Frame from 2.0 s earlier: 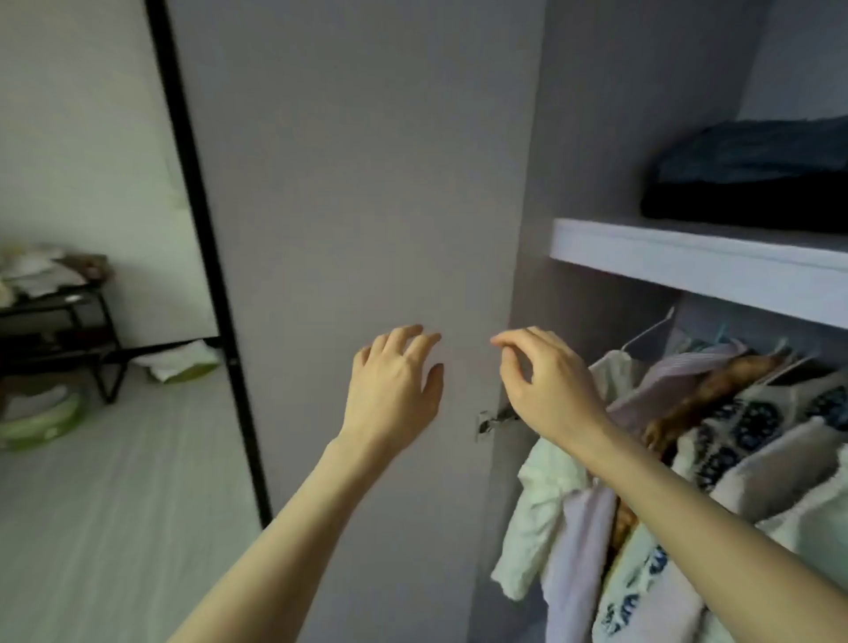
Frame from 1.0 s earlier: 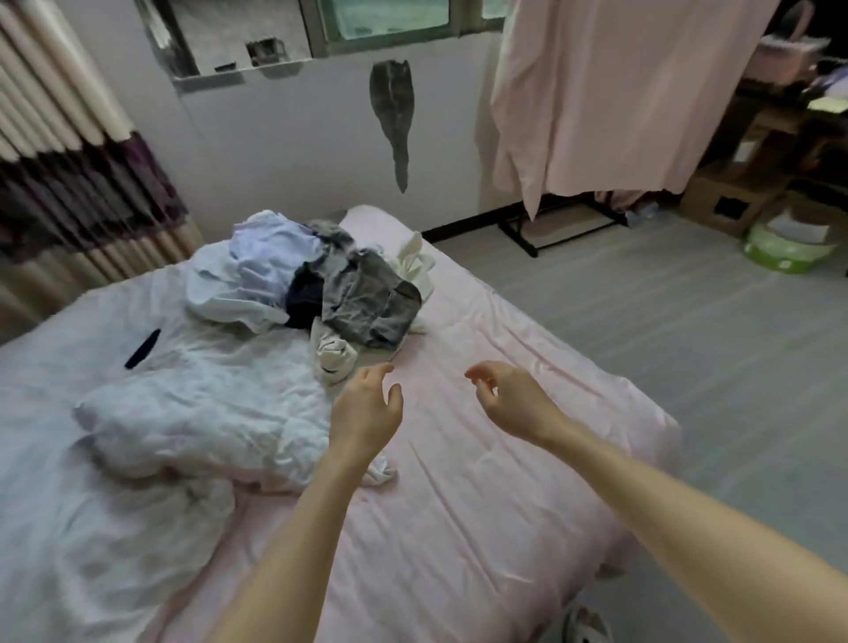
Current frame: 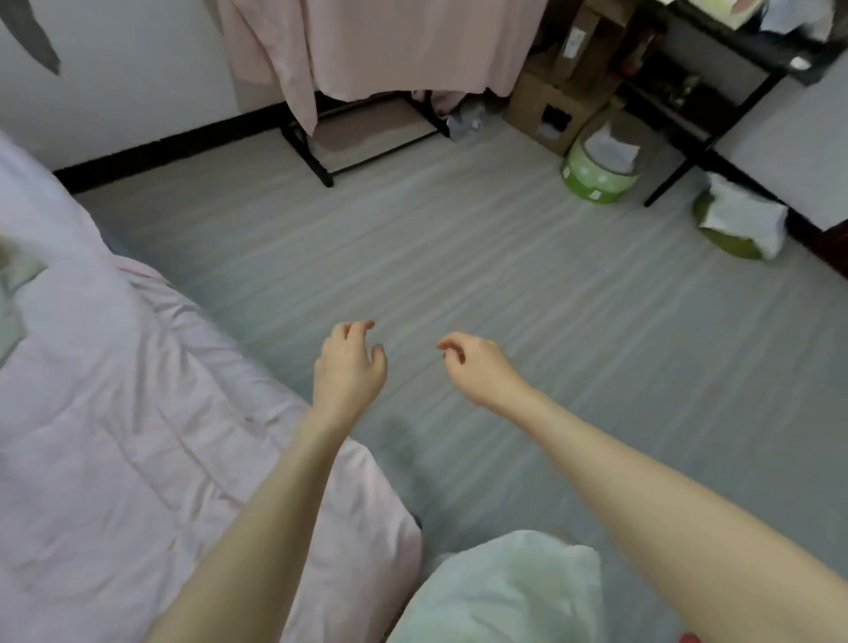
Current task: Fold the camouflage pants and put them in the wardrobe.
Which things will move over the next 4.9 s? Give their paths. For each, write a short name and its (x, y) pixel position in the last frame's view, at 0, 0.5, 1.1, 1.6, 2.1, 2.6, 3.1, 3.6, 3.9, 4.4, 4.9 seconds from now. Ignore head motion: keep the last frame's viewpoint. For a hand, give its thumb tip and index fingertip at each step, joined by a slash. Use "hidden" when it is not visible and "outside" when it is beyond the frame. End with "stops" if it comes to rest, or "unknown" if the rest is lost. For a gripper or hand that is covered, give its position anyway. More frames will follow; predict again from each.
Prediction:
left hand: (374, 345)/(367, 322) (345, 159)/(334, 151) outside outside outside outside outside outside outside outside outside
right hand: (450, 352)/(437, 348) (398, 163)/(386, 169) outside outside outside outside outside outside outside outside outside

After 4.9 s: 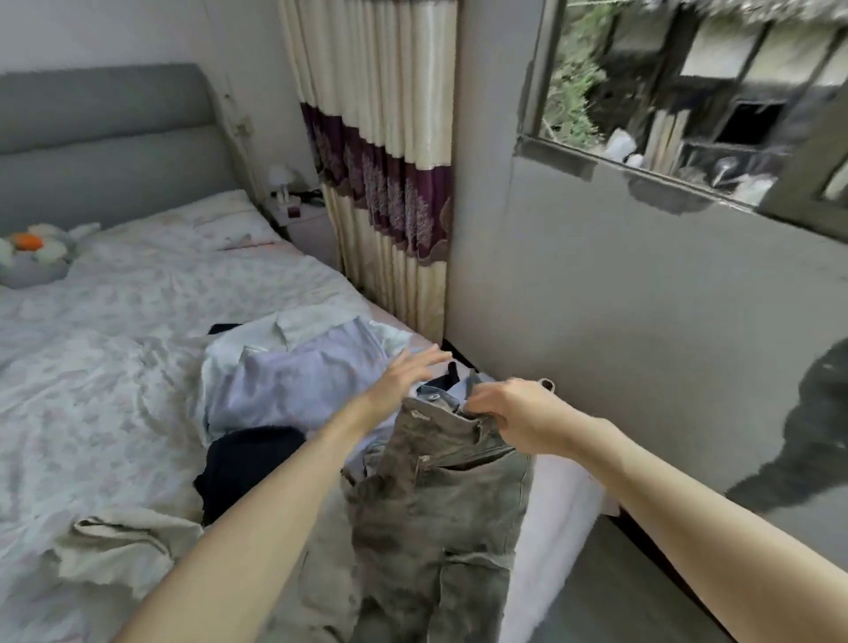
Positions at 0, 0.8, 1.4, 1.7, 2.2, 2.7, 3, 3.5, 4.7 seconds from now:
camouflage pants: (444, 524) outside hidden hidden hidden hidden hidden hidden outside
left hand: (430, 372)/(448, 351) outside outside outside unknown
right hand: (492, 411)/(467, 416) outside unknown

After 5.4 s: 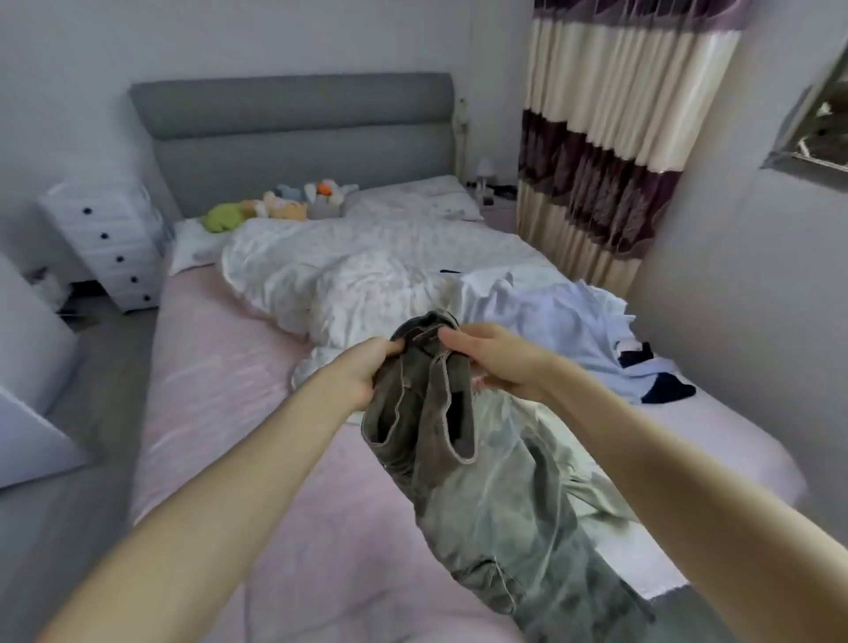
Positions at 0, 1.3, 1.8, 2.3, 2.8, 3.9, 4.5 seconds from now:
camouflage pants: (484, 491) (406, 568) (383, 537) (395, 537) (390, 538) (417, 535) (347, 497)
left hand: (407, 346)/(421, 357) (276, 506)/(270, 518) (270, 480)/(242, 469) (373, 565)/(365, 561) (428, 557)/(444, 561) (287, 497)/(307, 500) (209, 476)/(211, 492)
right hand: (439, 333)/(444, 357) (397, 544)/(410, 518) (375, 525)/(386, 497) (498, 591)/(504, 550) (554, 593)/(567, 578) (406, 496)/(422, 467) (331, 461)/(341, 432)

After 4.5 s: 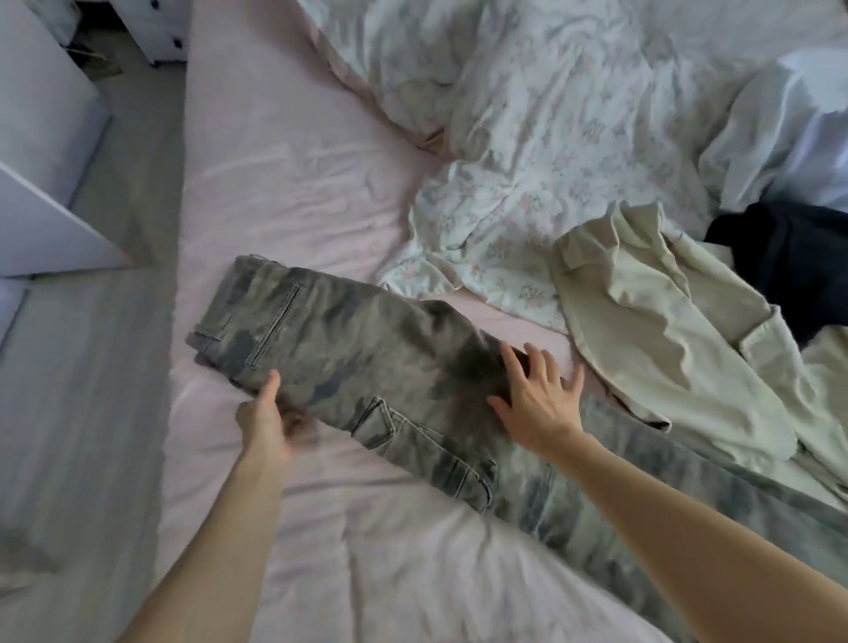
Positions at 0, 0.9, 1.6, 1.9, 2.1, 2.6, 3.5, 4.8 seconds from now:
camouflage pants: (484, 424) (509, 453) (509, 453) (509, 453) (509, 453) (563, 508) (571, 481) (517, 431)
left hand: (283, 366)/(286, 382) (445, 333)/(441, 296) (527, 356)/(524, 332) (694, 523)/(704, 494) (789, 532)/(785, 493) (823, 531)/(821, 532) outside (606, 457)/(609, 410)
right hand: (486, 385)/(504, 335) (490, 387)/(490, 348) (633, 447)/(621, 432) outside outside outside outside (650, 530)/(642, 482)

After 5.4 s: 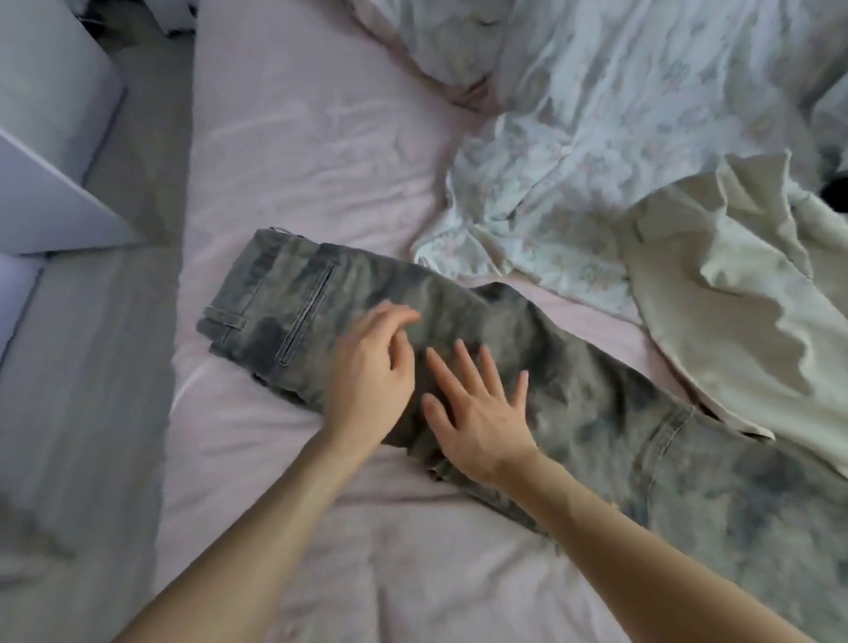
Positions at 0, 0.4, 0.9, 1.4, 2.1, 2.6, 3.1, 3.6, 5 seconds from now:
camouflage pants: (556, 404) (550, 384) (579, 400) (635, 463) (616, 461) (619, 450) (693, 492) (712, 517) (706, 571)
left hand: (397, 330)/(407, 308) (283, 322)/(279, 328) (516, 437)/(523, 391) (479, 397)/(455, 343) (397, 437)/(399, 427) (427, 407)/(420, 416) (812, 577)/(824, 516) (688, 511)/(642, 462) outside
right hand: (421, 392)/(424, 343) (392, 421)/(392, 369) (620, 271)/(538, 290) (562, 381)/(561, 326) (489, 460)/(493, 404) (519, 454)/(516, 404) outside/(749, 435) outside outside

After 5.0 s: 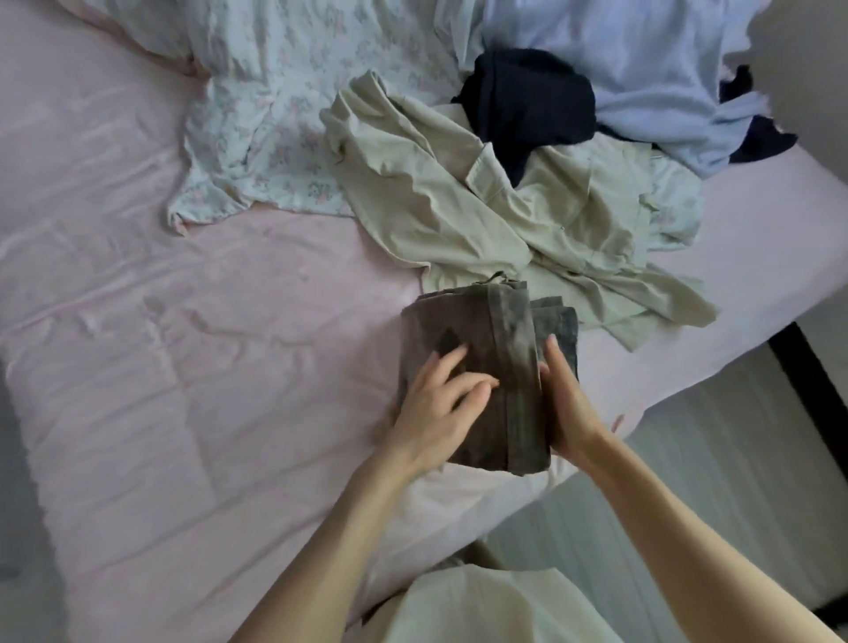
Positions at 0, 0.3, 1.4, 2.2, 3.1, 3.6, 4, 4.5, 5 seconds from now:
camouflage pants: (484, 375) (502, 376) (326, 409) outside hidden hidden hidden hidden hidden
left hand: (482, 384)/(500, 382) (511, 378)/(524, 361) (265, 427)/(190, 402) outside unknown
right hand: (538, 335)/(482, 351) (561, 381)/(570, 365) (388, 400)/(424, 326) (65, 542)/(70, 463) unknown

